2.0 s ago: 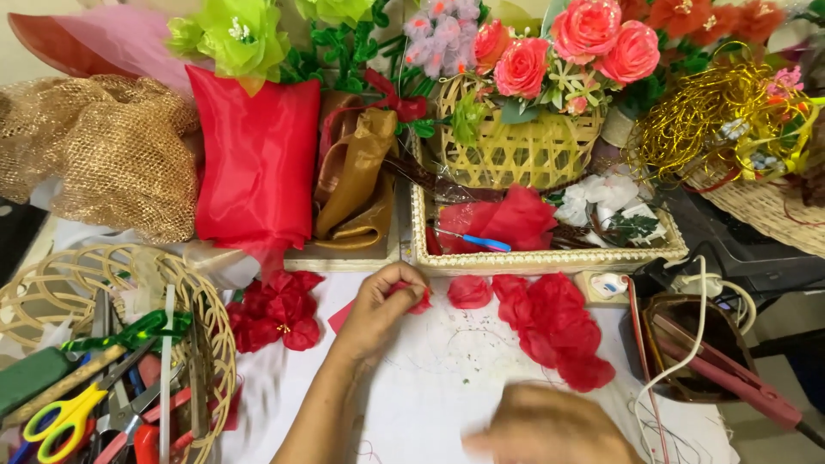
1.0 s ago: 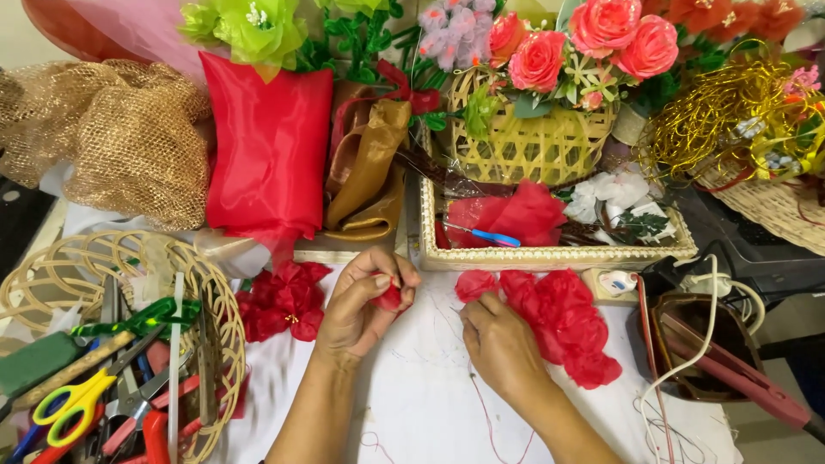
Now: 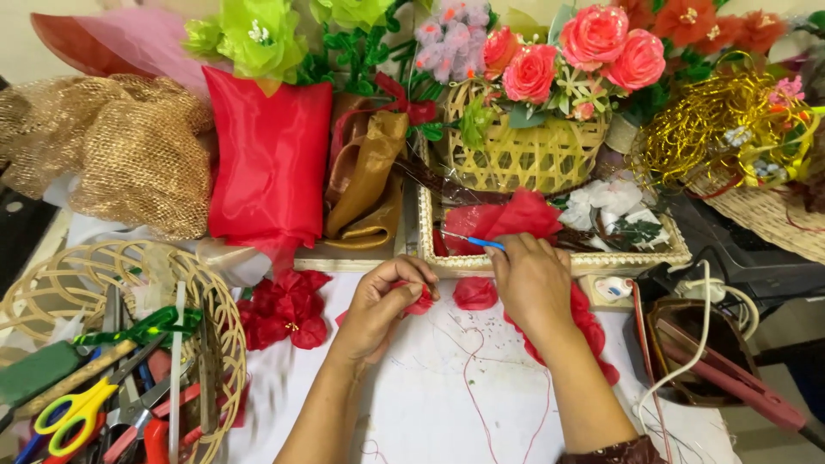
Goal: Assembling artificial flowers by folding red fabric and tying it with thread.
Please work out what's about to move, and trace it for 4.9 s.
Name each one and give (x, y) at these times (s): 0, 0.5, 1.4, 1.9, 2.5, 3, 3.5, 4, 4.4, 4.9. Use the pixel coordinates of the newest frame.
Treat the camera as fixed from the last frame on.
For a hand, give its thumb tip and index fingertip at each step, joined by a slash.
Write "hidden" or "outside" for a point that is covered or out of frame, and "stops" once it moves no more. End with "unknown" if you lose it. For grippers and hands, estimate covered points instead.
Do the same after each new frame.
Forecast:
blue-handled scissors: (480, 242) (508, 241) (491, 294) (476, 332) (467, 321) (476, 314) (500, 250) (488, 238) stops
folded sheer red fabric petal: (420, 300) (424, 301) (427, 295) (427, 295) (438, 302) (431, 295) (419, 293) stops
right hand: (492, 252)/(501, 245) (550, 250)/(529, 246) (485, 328)/(464, 288) (481, 355)/(456, 347) (466, 340)/(448, 328) (473, 336)/(463, 299) (498, 281)/(508, 255) (490, 263)/(494, 254) (454, 295)/(442, 277) (482, 286)/(477, 290)

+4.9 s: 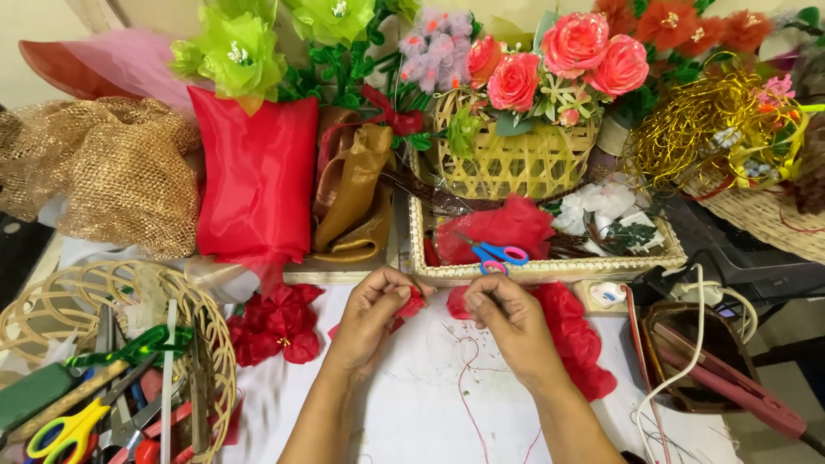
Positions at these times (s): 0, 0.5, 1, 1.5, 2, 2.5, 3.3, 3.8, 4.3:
folded sheer red fabric petal: (409, 303) (444, 325) (443, 331) (445, 331) stops
left hand: (409, 291)/(413, 294) (427, 308)/(441, 299) (430, 302)/(450, 307) (440, 312)/(445, 308) (435, 303)/(444, 314) (444, 307)/(442, 317) (444, 306)/(434, 314) (445, 307)/(427, 308) (446, 308)/(452, 310)
right hand: (474, 296)/(468, 301) (470, 298)/(466, 300) (464, 299)/(462, 304) (463, 297)/(463, 304) (457, 301)/(456, 304) (465, 300)/(456, 301) stops

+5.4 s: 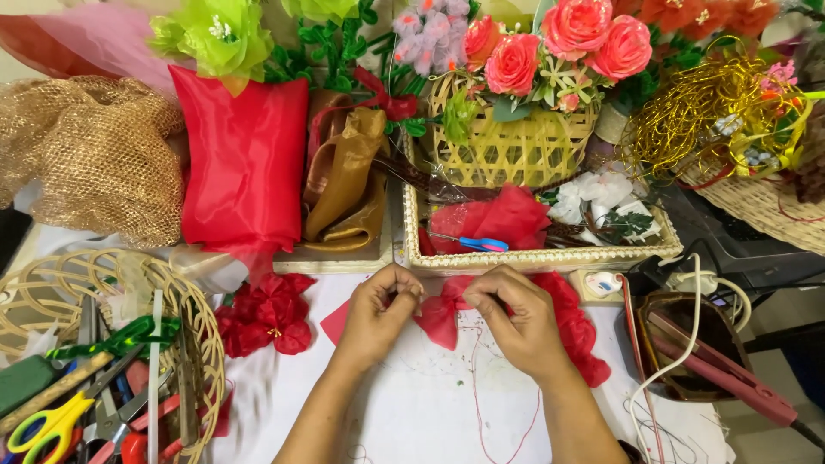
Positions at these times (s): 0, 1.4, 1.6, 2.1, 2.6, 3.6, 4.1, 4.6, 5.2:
folded sheer red fabric petal: (440, 318) (441, 323) (441, 320) (442, 324) (447, 324) (430, 303) (434, 303) (442, 308) (435, 311)
left hand: (416, 293)/(423, 293) (427, 302)/(430, 301) (426, 297)/(435, 289) (437, 302)/(440, 303) (430, 327)/(433, 324) (407, 304)/(403, 306) (407, 304)/(406, 304) (418, 316)/(416, 316) (408, 311)/(408, 313)
right hand: (471, 290)/(466, 298) (457, 296)/(454, 297) (462, 292)/(459, 295) (461, 298)/(456, 291) (472, 331)/(474, 325) (455, 325)/(458, 320) (480, 323)/(478, 317) (476, 295)/(454, 277) (457, 307)/(447, 291)

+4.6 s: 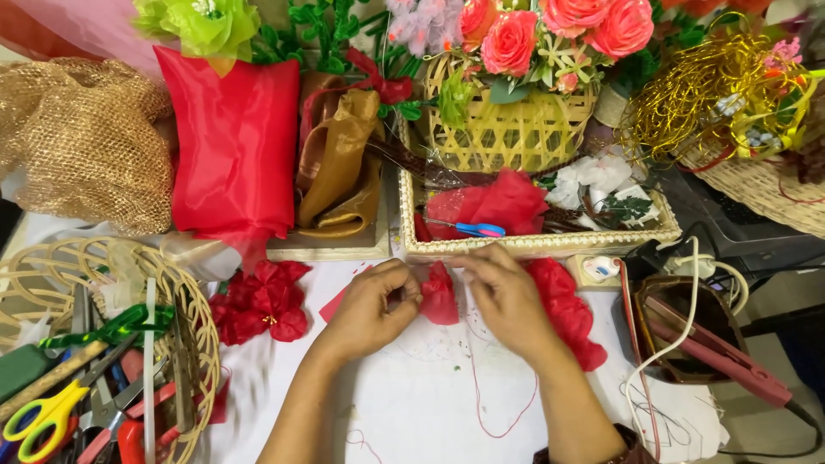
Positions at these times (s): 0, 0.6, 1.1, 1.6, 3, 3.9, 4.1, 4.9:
folded sheer red fabric petal: (438, 295) (431, 298) (439, 312) (420, 278) (460, 274) (449, 263) (430, 269) (437, 280)
left hand: (414, 303)/(412, 303) (403, 298)/(403, 300) (424, 305)/(419, 308) (397, 275)/(394, 282) (411, 279)/(408, 288) (445, 308)/(436, 279) (433, 285)/(433, 287) (446, 300)/(436, 277)
right hand: (472, 282)/(450, 263) (453, 294)/(444, 278) (431, 301)/(430, 289) (477, 266)/(483, 262) (484, 268)/(483, 260) (472, 271)/(473, 267) (451, 285)/(452, 279) (452, 281)/(454, 277)

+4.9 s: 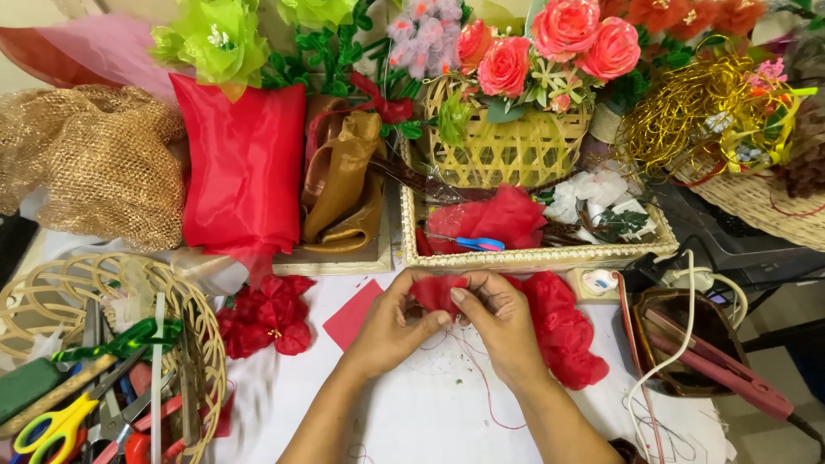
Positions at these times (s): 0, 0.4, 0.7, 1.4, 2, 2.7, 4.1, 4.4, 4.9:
folded sheer red fabric petal: (438, 293) (432, 293) (423, 292) (407, 287) (409, 289) stops
needle with red thread: (481, 370) (474, 369) (472, 367) (470, 357) stops
left hand: (448, 312)/(438, 290) (439, 304)/(434, 286) (429, 293)/(427, 288) (423, 288)/(417, 284) (429, 287)/(425, 288) (430, 287)/(428, 286) (424, 290)/(420, 294) stops
right hand: (454, 293)/(455, 289) (454, 293)/(456, 289) (465, 285)/(458, 283) (458, 297)/(452, 282) (454, 305)/(440, 284) (456, 301)/(440, 281) (460, 302)/(445, 293) stops

